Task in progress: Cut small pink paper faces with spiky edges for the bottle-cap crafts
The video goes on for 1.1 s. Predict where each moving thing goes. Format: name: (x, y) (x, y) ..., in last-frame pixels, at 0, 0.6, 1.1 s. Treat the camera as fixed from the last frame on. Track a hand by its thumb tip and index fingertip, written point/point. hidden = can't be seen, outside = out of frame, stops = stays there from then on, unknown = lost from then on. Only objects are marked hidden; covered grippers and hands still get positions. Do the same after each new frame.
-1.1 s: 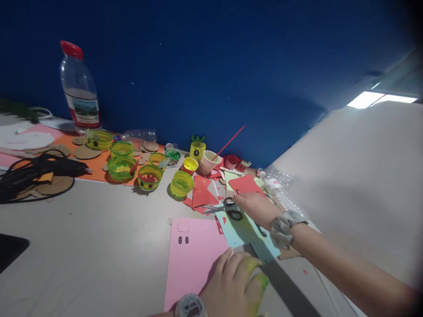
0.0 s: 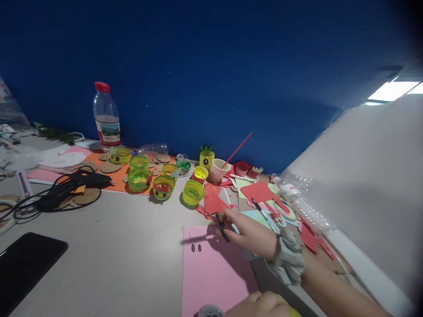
black-handled scissors: (217, 223) (212, 239) (240, 250)
large pink paper sheet: (215, 269) (223, 276) (236, 276)
right hand: (225, 230)/(221, 229) (211, 256)/(215, 254) (265, 305)/(247, 262)

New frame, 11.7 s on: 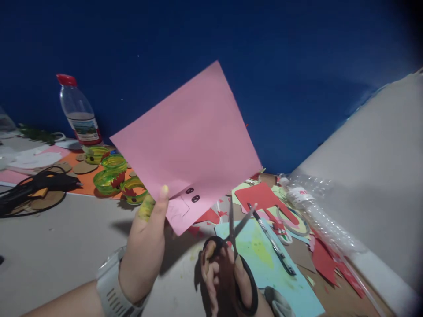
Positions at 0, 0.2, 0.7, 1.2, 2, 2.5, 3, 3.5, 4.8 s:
black-handled scissors: (232, 240) (227, 236) (217, 256) (216, 255) (213, 255) (213, 255) (211, 251) (210, 249) (210, 247)
large pink paper sheet: (190, 143) (203, 160) (209, 190) (212, 190) (213, 190) (212, 189) (210, 187) (208, 187) (190, 189)
left hand: (170, 186)/(179, 194) (170, 180)/(175, 192) (190, 196)/(194, 194) (188, 204)/(189, 211) (189, 204)/(193, 203) (189, 205)/(192, 202) (187, 203)/(190, 210) (188, 201)/(190, 197) (188, 203)/(190, 199)
right hand: (233, 248)/(197, 260) (229, 240)/(191, 260) (231, 293)/(184, 271) (214, 284)/(186, 279) (210, 280)/(189, 289) (221, 292)/(188, 289) (215, 288)/(201, 295) (212, 288)/(203, 292) (210, 286)/(207, 291)

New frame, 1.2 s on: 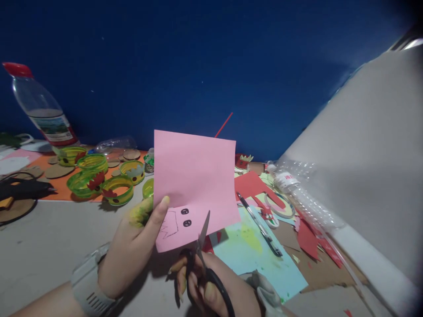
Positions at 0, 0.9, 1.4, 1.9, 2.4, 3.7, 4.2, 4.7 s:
black-handled scissors: (200, 248) (198, 249) (198, 248) (196, 245) (196, 243) stops
large pink paper sheet: (196, 183) (196, 183) (194, 182) (192, 180) (189, 180) (171, 184) stops
left hand: (169, 200)/(172, 207) (169, 200)/(177, 199) (170, 201)/(175, 197) (167, 199)/(173, 206) (168, 197)/(172, 192) (169, 199)/(173, 194) (166, 199)/(172, 205) (167, 198)/(172, 202)
right hand: (194, 280)/(171, 276) (191, 275)/(175, 285) (201, 288)/(174, 285) (197, 282)/(188, 289) (194, 283)/(191, 286) (192, 281)/(195, 284) (190, 280)/(196, 284) (190, 275)/(198, 284)

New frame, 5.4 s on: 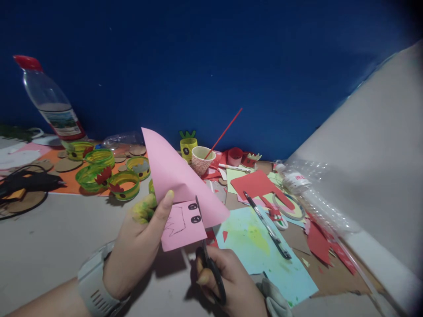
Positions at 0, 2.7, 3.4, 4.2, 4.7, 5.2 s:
large pink paper sheet: (180, 179) (240, 209) stops
small pink paper face cutout: hidden (210, 230) (181, 214) (186, 224) (187, 224) (184, 222)
left hand: (175, 196)/(178, 188) (206, 238)/(195, 212) (189, 217)/(195, 217) (196, 232)/(199, 248) (200, 229)/(199, 245) (194, 225)/(202, 236)

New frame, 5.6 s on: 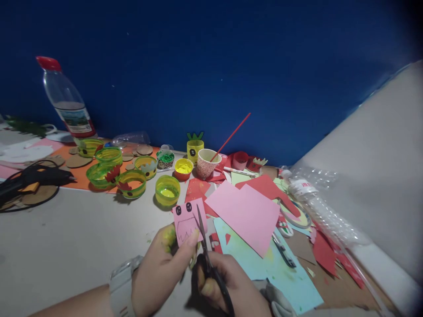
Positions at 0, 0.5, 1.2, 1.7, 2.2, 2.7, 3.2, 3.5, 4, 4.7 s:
black-handled scissors: (205, 247) (205, 246) (204, 246) (204, 248) (207, 256) (239, 240) (251, 239) (240, 233) (209, 250) (206, 252)
small pink paper face cutout: (189, 221) (190, 222) (188, 223) (189, 226) (194, 236) (200, 235) (208, 254) (202, 247) (185, 224) (184, 227)
left hand: (197, 225)/(207, 229) (191, 225)/(194, 250) (192, 222)/(203, 229) (193, 223)/(202, 239) (199, 230)/(199, 258) (200, 231)/(212, 226) (213, 251)/(217, 249) (211, 239)/(214, 256) (197, 225)/(194, 219) (188, 238)/(169, 250)
right hand: (200, 288)/(205, 289) (200, 291)/(209, 287) (197, 284)/(209, 289) (197, 284)/(207, 289) (197, 282)/(202, 287) (207, 250)/(207, 257) (214, 237)/(221, 252) (216, 239)/(213, 255) (207, 283)/(199, 288) (201, 283)/(202, 287)

